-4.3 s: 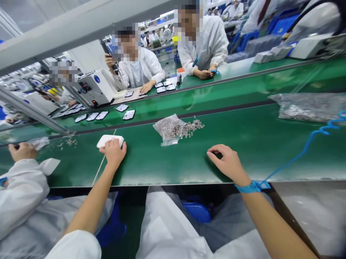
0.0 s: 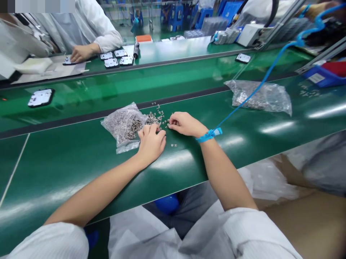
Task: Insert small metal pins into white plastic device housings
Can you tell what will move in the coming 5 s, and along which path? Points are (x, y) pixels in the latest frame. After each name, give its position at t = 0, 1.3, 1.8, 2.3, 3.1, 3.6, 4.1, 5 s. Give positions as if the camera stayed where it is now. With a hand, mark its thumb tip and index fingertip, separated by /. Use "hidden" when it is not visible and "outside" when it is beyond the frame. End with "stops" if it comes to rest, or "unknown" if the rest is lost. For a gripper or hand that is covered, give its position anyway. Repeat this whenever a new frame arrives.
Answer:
left hand: (164, 136)/(165, 135) (159, 132)/(163, 129) (160, 134)/(162, 133) (161, 131)/(161, 128) (159, 127)/(159, 134) (162, 130)/(162, 135) (161, 132)/(160, 138) (158, 127)/(159, 133)
right hand: (171, 126)/(172, 126) (170, 123)/(168, 124) (167, 130)/(167, 132) (168, 125)/(167, 129) (161, 125)/(157, 128) (164, 129)/(158, 120) (163, 124)/(162, 129) (160, 128)/(157, 115)

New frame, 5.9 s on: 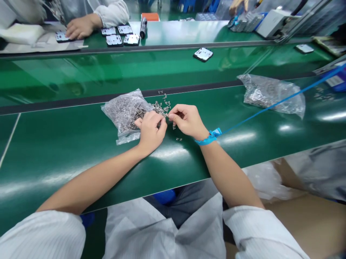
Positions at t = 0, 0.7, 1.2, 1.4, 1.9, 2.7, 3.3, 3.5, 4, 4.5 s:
left hand: (163, 119)/(163, 126) (162, 119)/(163, 126) (161, 120)/(162, 127) (162, 119)/(162, 126) (163, 120)/(163, 126) (166, 122)/(165, 129) (164, 126)/(170, 124) (171, 130)/(173, 129) (170, 120)/(172, 120) (166, 118)/(168, 120)
right hand: (169, 115)/(170, 120) (167, 117)/(168, 121) (167, 117)/(170, 122) (166, 119)/(170, 124) (169, 115)/(172, 120) (175, 109)/(177, 114) (183, 119)/(181, 119) (181, 123)/(181, 122) (172, 123)/(174, 120) (173, 118)/(174, 118)

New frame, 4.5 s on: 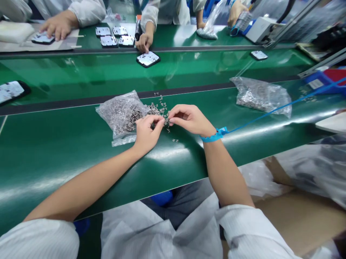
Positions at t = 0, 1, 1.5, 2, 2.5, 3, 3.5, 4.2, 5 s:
white plastic device housing: hidden hidden hidden hidden hidden (252, 133) (252, 133) (252, 133) (244, 139)
left hand: (162, 120)/(164, 123) (160, 121)/(163, 124) (165, 127)/(165, 132) (166, 131)/(167, 132) (165, 132)/(170, 135) (164, 129)/(166, 129) (167, 131)/(167, 122) (167, 130)/(165, 118) (179, 148)/(181, 144)
right hand: (169, 121)/(169, 120) (165, 122)/(170, 123) (175, 117)/(180, 117) (172, 121)/(173, 122) (177, 122)/(171, 122) (174, 116)/(173, 118) (175, 113)/(170, 113) (178, 108)/(178, 106) (243, 143)/(237, 140)

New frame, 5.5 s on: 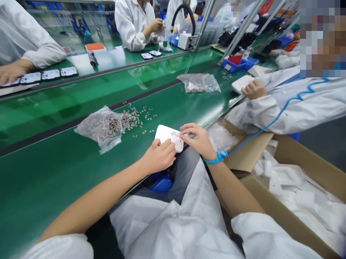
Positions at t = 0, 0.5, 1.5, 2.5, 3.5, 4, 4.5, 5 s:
white plastic device housing: (169, 139) (169, 141) (174, 139) (172, 139) (169, 140) (170, 145) (170, 145) (163, 146)
small metal pin: hidden hidden hidden hidden hidden (171, 130) (172, 131) (170, 137)
left hand: (173, 155)/(172, 152) (175, 156)/(172, 155) (170, 140)/(173, 137) (169, 141)/(171, 139) (169, 143)/(167, 141) (170, 130)/(170, 131) (169, 141)/(171, 143) (163, 132)/(166, 134)
right hand: (180, 134)/(180, 135) (173, 136)/(176, 138) (179, 141)/(173, 137) (173, 127)/(170, 126) (157, 114)/(156, 118) (172, 130)/(171, 133) (175, 132)/(170, 133) (172, 137)/(171, 139)

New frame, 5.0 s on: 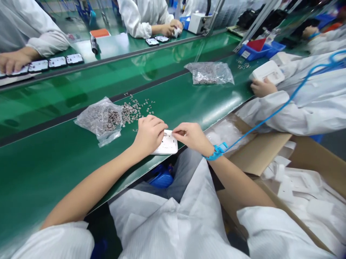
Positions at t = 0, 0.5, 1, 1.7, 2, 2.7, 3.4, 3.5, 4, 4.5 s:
white plastic device housing: (163, 142) (163, 143) (164, 141) (166, 141) (167, 140) (167, 141) (165, 140) (165, 141) (124, 161) outside
white plastic device housing: hidden hidden hidden hidden hidden hidden hidden hidden (225, 95) (214, 106)
left hand: (164, 127)/(167, 129) (164, 131)/(166, 134) (165, 131)/(166, 133) (164, 133)/(166, 131) (164, 133)/(166, 131) (166, 134)/(166, 131) (161, 134)/(165, 129) (160, 133)/(165, 129) (118, 153)/(124, 148) (18, 156)/(18, 152)
right hand: (173, 133)/(172, 135) (173, 135)/(173, 137) (175, 138)/(171, 138) (176, 138)/(170, 137) (175, 139)/(169, 139) (176, 139)/(174, 135) (173, 136)/(172, 132) (173, 136)/(172, 131) (176, 129)/(176, 124) (198, 104)/(207, 100)

